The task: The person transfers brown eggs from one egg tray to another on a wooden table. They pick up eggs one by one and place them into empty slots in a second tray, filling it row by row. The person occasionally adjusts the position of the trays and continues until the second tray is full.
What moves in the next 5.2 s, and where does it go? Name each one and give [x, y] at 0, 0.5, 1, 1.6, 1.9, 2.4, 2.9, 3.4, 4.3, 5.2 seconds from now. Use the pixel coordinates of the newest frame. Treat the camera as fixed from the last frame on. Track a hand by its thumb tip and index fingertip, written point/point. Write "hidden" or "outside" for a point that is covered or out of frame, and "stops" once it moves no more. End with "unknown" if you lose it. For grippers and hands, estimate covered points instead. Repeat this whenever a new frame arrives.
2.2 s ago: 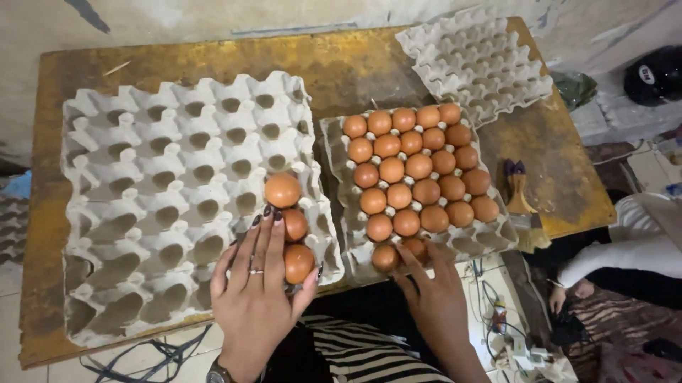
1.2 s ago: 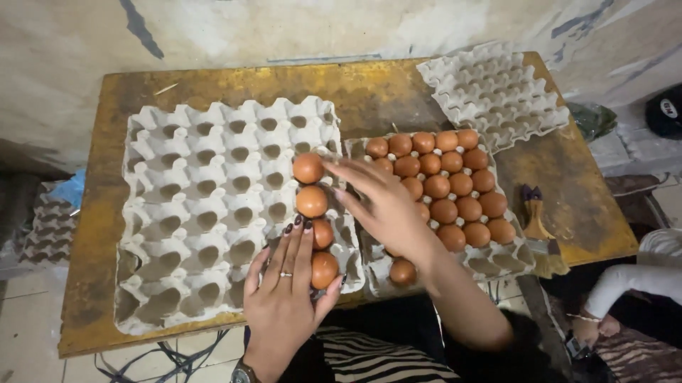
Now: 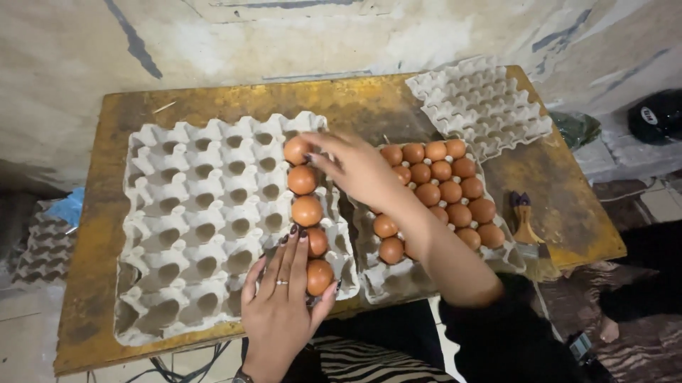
brown egg: [490, 235] [490, 231] [443, 166] [291, 126] stops
brown egg: [392, 250] [392, 250] [392, 250] [392, 250] [392, 250] [391, 251] [279, 281] stops
brown egg: [416, 245] [416, 245] [416, 245] [416, 245] [416, 245] [416, 245] [416, 245] [416, 245] [278, 247] [278, 250]
left hand: [336, 279]/[304, 239] [335, 281]/[304, 240] [337, 280]/[304, 238] [336, 285]/[304, 242] [336, 281]/[303, 239] [333, 316]/[304, 259] [271, 330]/[269, 287] [289, 298]/[293, 274] [299, 286]/[281, 241] [303, 280]/[270, 248]
right hand: [319, 159]/[305, 136] [485, 239]/[489, 226] [441, 174]/[448, 157] [339, 143]/[325, 113] [384, 233]/[387, 225] [379, 258]/[405, 239] [279, 302]/[287, 281] [405, 258]/[421, 236] [307, 264]/[299, 236] [436, 257]/[456, 235]

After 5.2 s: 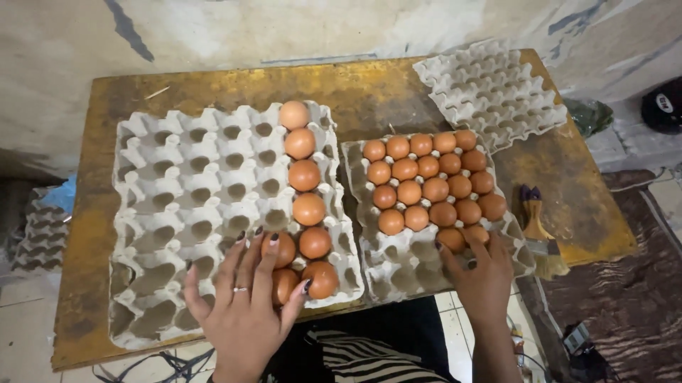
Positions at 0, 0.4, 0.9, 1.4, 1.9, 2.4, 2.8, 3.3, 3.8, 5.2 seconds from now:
brown egg: [451, 240] [451, 240] [476, 232] [311, 207] [295, 226] [311, 201] [350, 196] [281, 238] [277, 169] [271, 179]
brown egg: [475, 235] [476, 235] [465, 216] [293, 187] [278, 210] [290, 185] [328, 184] [279, 203] [275, 212] [275, 212]
left hand: [306, 280]/[272, 246] [305, 279]/[271, 234] [306, 279]/[270, 233] [306, 278]/[264, 233] [307, 280]/[256, 235] [306, 280]/[258, 234] [306, 280]/[260, 234] [306, 280]/[253, 234] [306, 278]/[264, 232] [308, 279]/[267, 233]
right hand: [444, 253]/[465, 230] [444, 251]/[466, 232] [481, 239]/[476, 221] [326, 212]/[303, 184] [306, 228]/[281, 204] [324, 201]/[307, 172] [367, 199]/[361, 174] [284, 247]/[279, 216] [275, 187]/[277, 152] [294, 171]/[286, 165]

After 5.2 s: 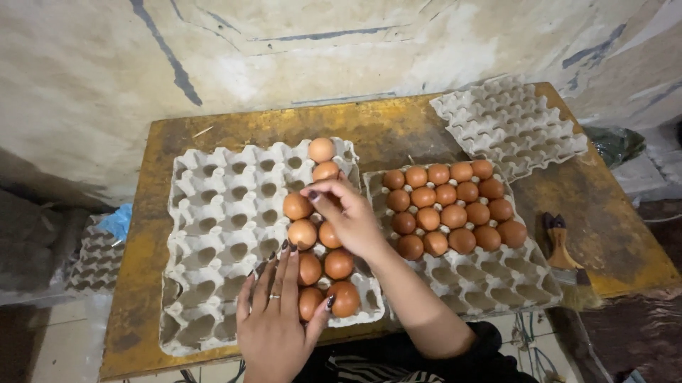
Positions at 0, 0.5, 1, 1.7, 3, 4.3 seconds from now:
brown egg: [513, 233] [513, 233] [507, 233] [479, 228] [290, 178] [290, 178]
brown egg: [461, 240] [461, 240] [461, 240] [461, 240] [460, 239] [258, 155]
left hand: [329, 297]/[293, 253] [316, 298]/[293, 256] [318, 306]/[302, 259] [321, 295]/[307, 258] [321, 298]/[304, 259] [320, 298]/[300, 260]
right hand: [318, 198]/[310, 192] [515, 244]/[512, 232] [505, 238]/[506, 219] [469, 236]/[486, 210] [456, 248]/[476, 231] [258, 164]/[261, 141]

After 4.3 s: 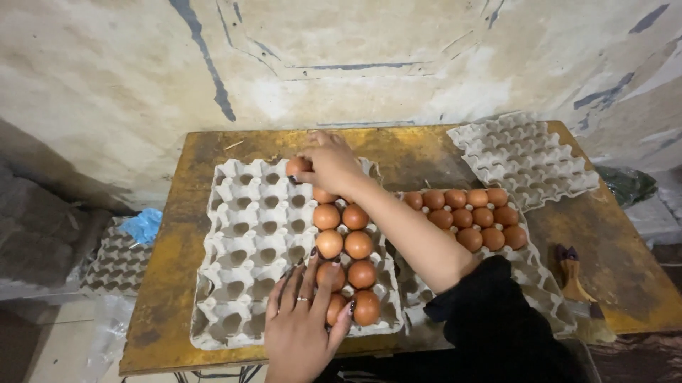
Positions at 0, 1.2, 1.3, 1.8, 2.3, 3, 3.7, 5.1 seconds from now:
brown egg: hidden [441, 229] [394, 209] [297, 193] stops
brown egg: [429, 266] [429, 266] [429, 266] [429, 265] [429, 263] [297, 218] stops
brown egg: [515, 236] [515, 236] [515, 236] [515, 236] [515, 236] [515, 236] [526, 226] [297, 247]
left hand: [349, 304]/[333, 266] [347, 303]/[334, 265] [348, 302]/[334, 264] [346, 303]/[333, 264] [349, 305]/[334, 265] [347, 304]/[332, 265] [348, 308]/[332, 268] [357, 340]/[315, 275]
right hand: [295, 176]/[298, 156] [443, 229]/[443, 217] [402, 212]/[400, 192] [331, 208]/[319, 179] [422, 268]/[429, 251] [321, 224]/[302, 209] [510, 226]/[524, 221] [485, 251]/[483, 231]

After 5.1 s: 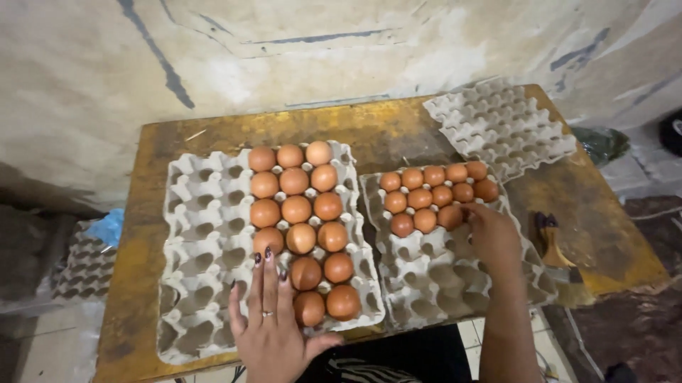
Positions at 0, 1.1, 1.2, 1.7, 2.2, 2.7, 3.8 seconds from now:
brown egg: [471, 214] hidden hidden [272, 277] stops
brown egg: [450, 217] [449, 215] [450, 216] [348, 272] [275, 313] [284, 314] [271, 316]
brown egg: [402, 224] [402, 224] [402, 224] [402, 224] [402, 224] [402, 224] [227, 319]
left hand: [341, 334]/[290, 271] [329, 314]/[290, 270] [327, 312]/[286, 271] [326, 338]/[290, 336] [317, 352]/[287, 310] [328, 330]/[304, 295] [248, 323]/[217, 307]
right hand: [468, 226]/[465, 205] [446, 219]/[450, 200] [449, 222]/[458, 202] [348, 291]/[348, 260] [319, 306]/[310, 303] [415, 234]/[428, 207] [372, 257]/[368, 231]

